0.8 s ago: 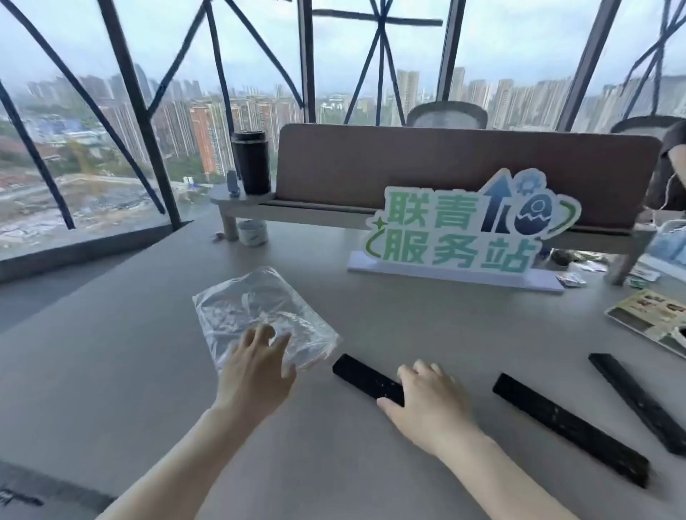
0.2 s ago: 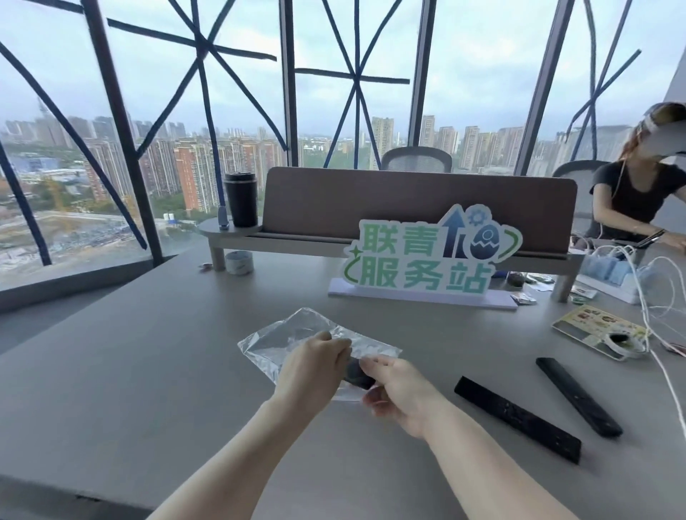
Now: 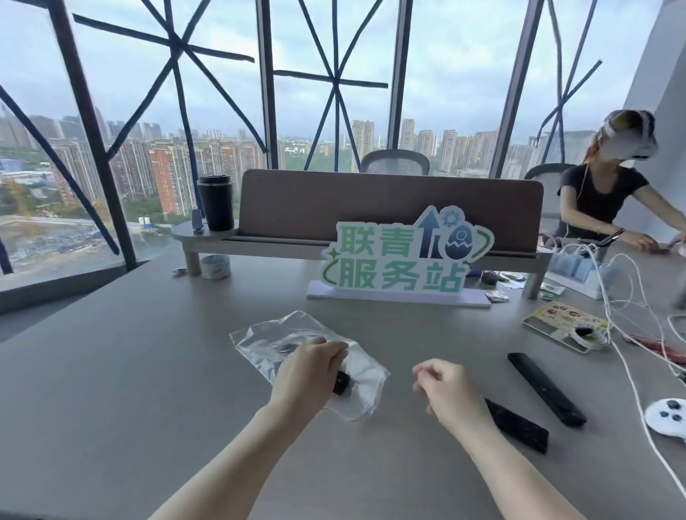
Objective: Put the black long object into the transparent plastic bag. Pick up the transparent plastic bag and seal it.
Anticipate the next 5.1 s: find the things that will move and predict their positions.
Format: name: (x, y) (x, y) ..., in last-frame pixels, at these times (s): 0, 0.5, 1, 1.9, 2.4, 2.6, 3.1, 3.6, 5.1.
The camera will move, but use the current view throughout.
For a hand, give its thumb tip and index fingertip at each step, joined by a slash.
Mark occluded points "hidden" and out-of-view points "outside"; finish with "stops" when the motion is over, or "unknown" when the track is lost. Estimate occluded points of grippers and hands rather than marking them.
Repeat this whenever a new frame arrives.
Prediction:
transparent plastic zip bag: (309, 359) (328, 364) (326, 365) (319, 370) (316, 378) (315, 381) (352, 318) (412, 355) (354, 331)
long black remote control: (506, 421) (499, 414) (357, 392) hidden hidden hidden hidden hidden hidden
long black remote control: (547, 388) (547, 388) (547, 388) (428, 405) hidden hidden hidden hidden hidden
left hand: (342, 349)/(342, 358) (377, 351)/(382, 354) (366, 349)/(371, 352) (359, 354)/(364, 360) (345, 398)/(357, 378) (309, 429)/(324, 373) (299, 249)/(300, 244) (328, 267)/(327, 270) (322, 216)/(326, 225)
right hand: (425, 373)/(411, 377) (501, 414)/(524, 432) (415, 391)/(407, 398) (437, 418)/(436, 425) (379, 393)/(393, 363) (400, 383)/(388, 374) (421, 259)/(408, 255) (482, 249)/(479, 270) (424, 253)/(427, 267)

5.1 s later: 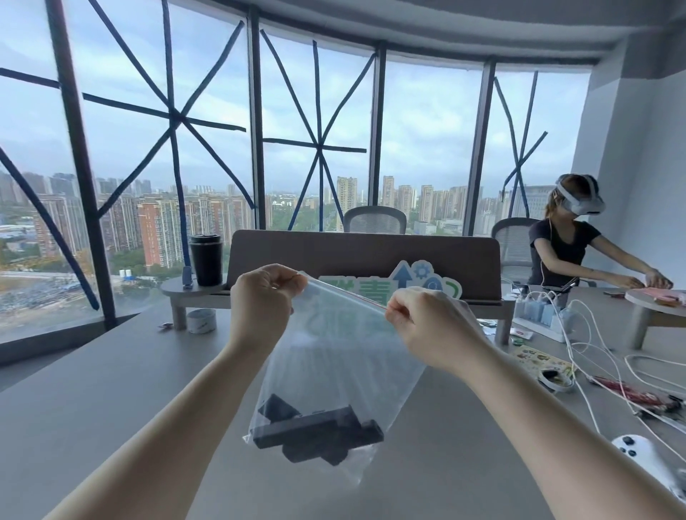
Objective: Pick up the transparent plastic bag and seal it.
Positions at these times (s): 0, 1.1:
transparent plastic zip bag: (330, 377) (223, 315)
left hand: (302, 277)/(306, 284) (166, 293)/(170, 289)
right hand: (387, 306)/(391, 318) (260, 294)/(265, 302)

